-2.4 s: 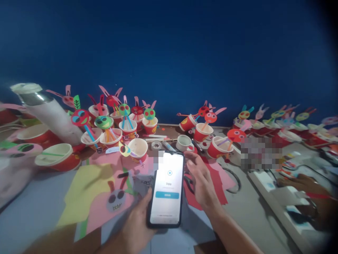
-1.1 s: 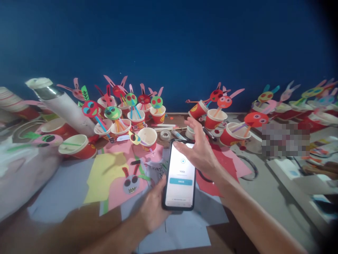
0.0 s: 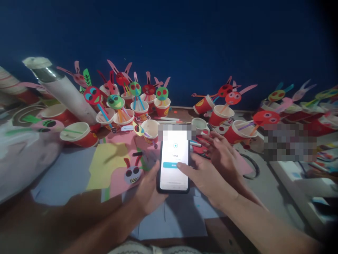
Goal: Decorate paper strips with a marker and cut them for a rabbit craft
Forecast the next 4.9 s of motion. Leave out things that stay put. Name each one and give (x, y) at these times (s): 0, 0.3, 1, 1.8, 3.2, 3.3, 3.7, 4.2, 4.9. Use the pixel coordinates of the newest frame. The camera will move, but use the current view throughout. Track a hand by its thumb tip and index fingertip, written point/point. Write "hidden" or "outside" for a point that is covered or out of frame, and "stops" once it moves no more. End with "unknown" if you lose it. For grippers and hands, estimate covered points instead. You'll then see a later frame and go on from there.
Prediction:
black smartphone: (174, 160) (176, 161) (175, 162) (177, 163) (178, 164) (178, 164) (181, 165) (180, 165) (177, 163)
left hand: (162, 159)/(177, 158) (161, 159)/(179, 158) (162, 162)/(171, 156) (166, 167)/(171, 156) (164, 167)/(171, 159) (165, 168)/(171, 159) (167, 165)/(180, 163) (166, 163)/(179, 163) (166, 161)/(179, 159)
right hand: (178, 165)/(176, 161) (212, 141)/(206, 135) (196, 154)/(191, 147) (197, 152)/(191, 148) (192, 156)/(193, 143) (192, 156)/(193, 143) (192, 155)/(194, 142) (195, 156)/(201, 140) (180, 200)/(190, 181)

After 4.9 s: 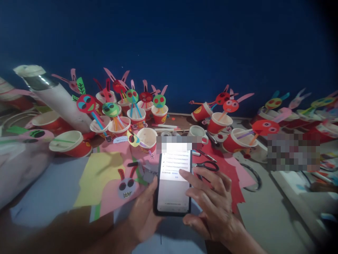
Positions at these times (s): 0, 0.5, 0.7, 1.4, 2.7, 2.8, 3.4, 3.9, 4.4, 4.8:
left hand: (162, 175)/(176, 173) (162, 176)/(180, 176) (162, 176)/(181, 177) (163, 178)/(180, 179) (161, 176)/(175, 172) (161, 176)/(174, 173) (163, 179)/(173, 173) (164, 178)/(178, 176) (163, 178)/(178, 177) (161, 178)/(174, 174)
right hand: (178, 222)/(188, 199) (175, 228)/(183, 200) (179, 223)/(183, 200) (172, 228)/(179, 200) (218, 171)/(212, 172) (218, 168)/(211, 171) (201, 165)/(197, 157) (190, 174)/(191, 156) (188, 176)/(190, 157) (187, 177)/(188, 158)

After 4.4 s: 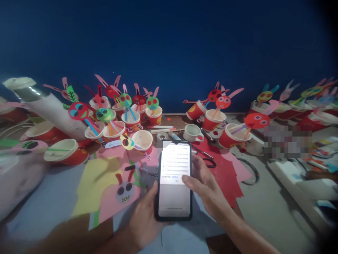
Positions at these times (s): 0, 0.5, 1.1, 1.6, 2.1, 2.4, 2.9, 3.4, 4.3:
left hand: (160, 179)/(175, 177) (158, 179)/(171, 175) (158, 179)/(171, 174) (160, 179)/(175, 177) (159, 179)/(174, 176) (158, 178)/(174, 175) (159, 180)/(172, 175) (158, 178)/(168, 173) (159, 179)/(176, 177)
right hand: (183, 175)/(185, 156) (182, 176)/(183, 157) (203, 155)/(199, 132) (183, 154)/(175, 140) (188, 158)/(177, 140) (188, 167)/(177, 138) (196, 159)/(188, 131) (190, 169)/(188, 160) (179, 176)/(185, 154)

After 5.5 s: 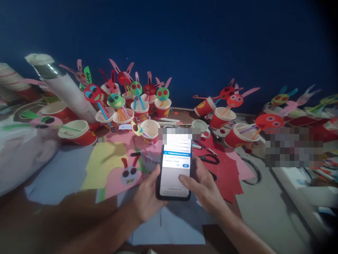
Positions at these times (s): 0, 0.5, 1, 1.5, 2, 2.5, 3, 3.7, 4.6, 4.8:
right hand: (180, 173)/(182, 159) (187, 168)/(184, 158) unknown

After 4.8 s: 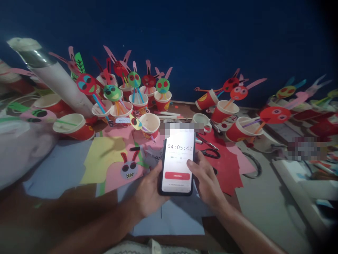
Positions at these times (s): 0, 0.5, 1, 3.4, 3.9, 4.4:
black smartphone: (178, 161) (176, 160) (173, 157) (175, 163) (174, 161) (171, 154)
left hand: (164, 159)/(180, 160) (162, 159)/(179, 159) (159, 156)/(175, 155) (163, 165)/(172, 157) (160, 156)/(180, 158) (158, 155)/(175, 154)
right hand: (188, 159)/(186, 152) (190, 162)/(188, 147) (174, 173)/(178, 154) unknown

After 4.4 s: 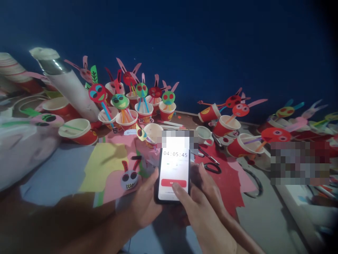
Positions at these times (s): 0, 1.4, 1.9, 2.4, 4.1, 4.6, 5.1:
black smartphone: (174, 169) (169, 168) (171, 168) (171, 167) hidden (187, 106) (187, 106)
left hand: (161, 167)/(179, 169) (162, 163)/(180, 163) (164, 185)/(166, 165) (165, 177)/(167, 165) unknown

